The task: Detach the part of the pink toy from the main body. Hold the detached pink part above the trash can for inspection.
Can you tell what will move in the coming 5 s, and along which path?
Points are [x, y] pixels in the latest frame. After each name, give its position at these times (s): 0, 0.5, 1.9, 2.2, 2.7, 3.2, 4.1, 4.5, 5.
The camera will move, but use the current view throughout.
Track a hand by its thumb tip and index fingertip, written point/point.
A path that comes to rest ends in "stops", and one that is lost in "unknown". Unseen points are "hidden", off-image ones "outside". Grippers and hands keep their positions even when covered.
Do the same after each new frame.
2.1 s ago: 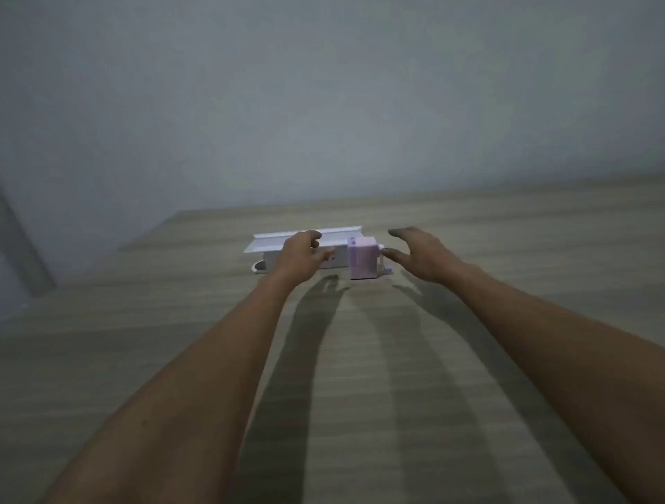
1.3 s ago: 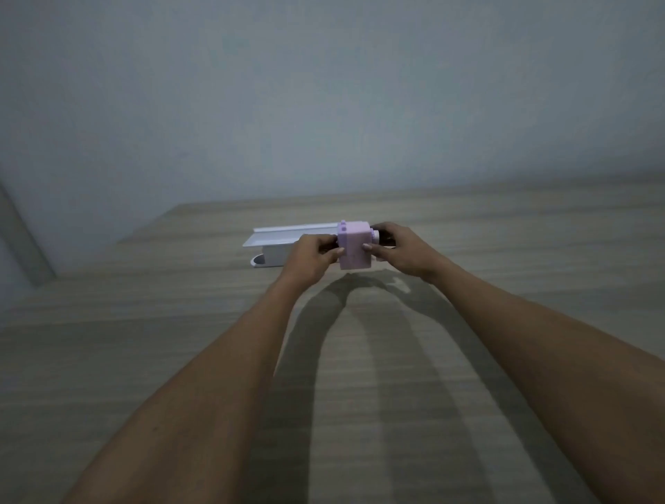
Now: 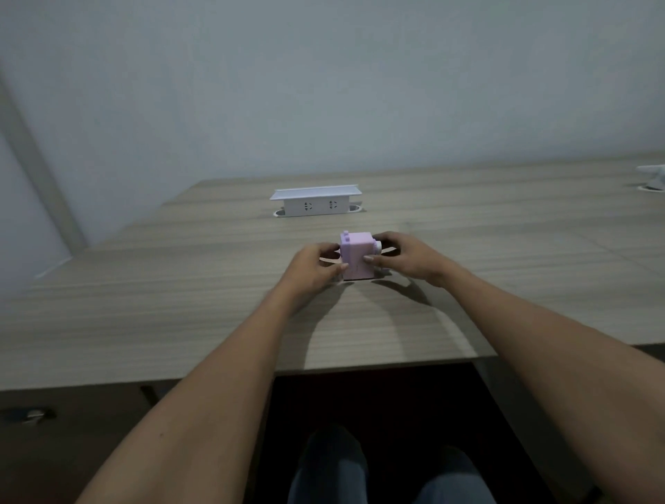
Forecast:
small pink shavings drawer: hidden hidden [456, 177] [572, 204] outside outside outside outside outside
left hand: [346, 268]/[344, 248] [352, 279]/[345, 251] [449, 196]/[431, 169] [567, 221]/[550, 207] outside outside outside outside outside
right hand: [369, 260]/[368, 242] [366, 262]/[367, 242] [476, 188]/[468, 173] [602, 220]/[589, 199] outside outside outside outside outside

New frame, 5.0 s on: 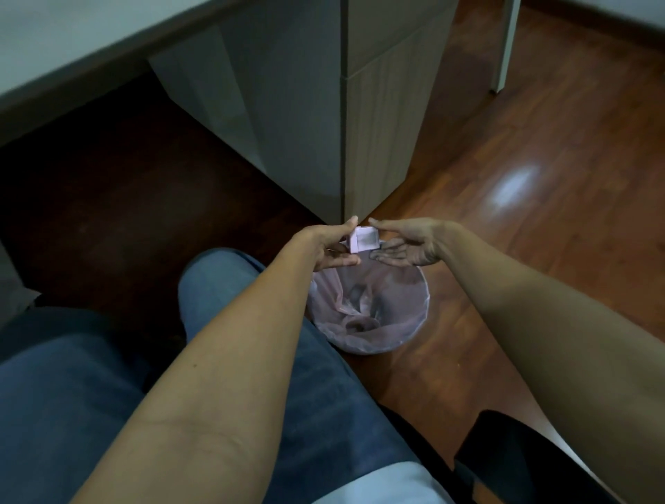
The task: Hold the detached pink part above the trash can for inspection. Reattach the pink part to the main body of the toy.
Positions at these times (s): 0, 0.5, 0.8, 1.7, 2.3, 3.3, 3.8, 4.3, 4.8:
small pink shavings drawer: [365, 239] [355, 226] [351, 169] hidden hidden outside outside hidden hidden
left hand: [362, 220]/[358, 243] [347, 248]/[344, 224] [345, 196]/[339, 164] unknown
right hand: [366, 224]/[370, 249] [373, 244]/[361, 226] [372, 197]/[359, 169] outside outside outside outside outside outside

